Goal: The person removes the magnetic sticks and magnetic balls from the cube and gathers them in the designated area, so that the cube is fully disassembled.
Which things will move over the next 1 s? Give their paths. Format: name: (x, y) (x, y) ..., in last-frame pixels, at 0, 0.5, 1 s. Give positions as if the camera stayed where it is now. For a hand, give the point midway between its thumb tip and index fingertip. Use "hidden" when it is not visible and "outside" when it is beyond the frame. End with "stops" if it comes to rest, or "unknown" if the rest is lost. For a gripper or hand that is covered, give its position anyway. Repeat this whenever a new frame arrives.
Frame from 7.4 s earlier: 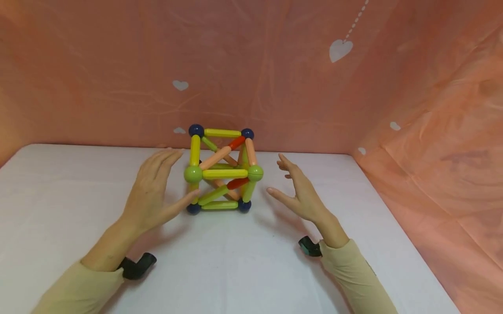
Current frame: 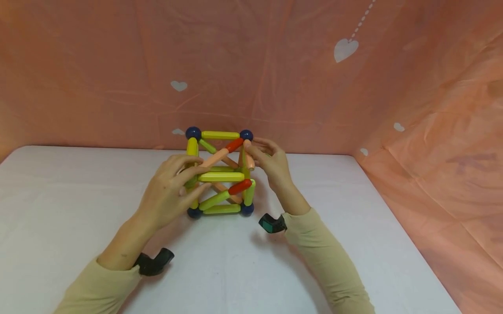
peach magnetic stick: (249, 155) (257, 157) (280, 164)
right hand: (246, 142) (249, 142) (274, 153)

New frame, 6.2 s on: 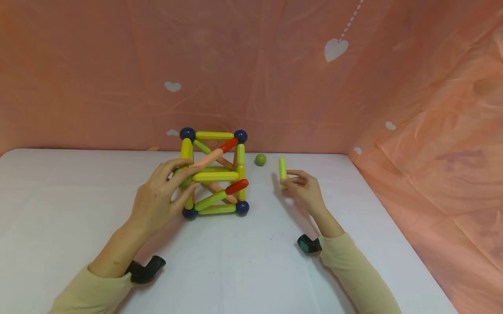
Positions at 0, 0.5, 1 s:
light green magnetic stick: (283, 173) (294, 175) (291, 178)
right hand: (281, 177) (293, 179) (294, 180)

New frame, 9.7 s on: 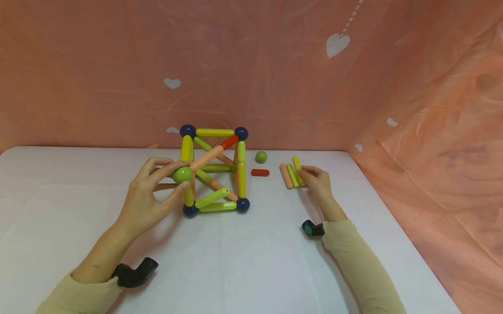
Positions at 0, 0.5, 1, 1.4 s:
right hand: (297, 170) (299, 171) (280, 167) (258, 169)

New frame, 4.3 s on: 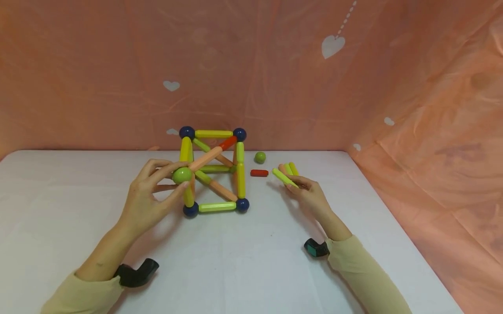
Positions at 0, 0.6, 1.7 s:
light green magnetic stick: (285, 179) (302, 171) (297, 165)
right hand: (285, 182) (301, 173) (285, 172)

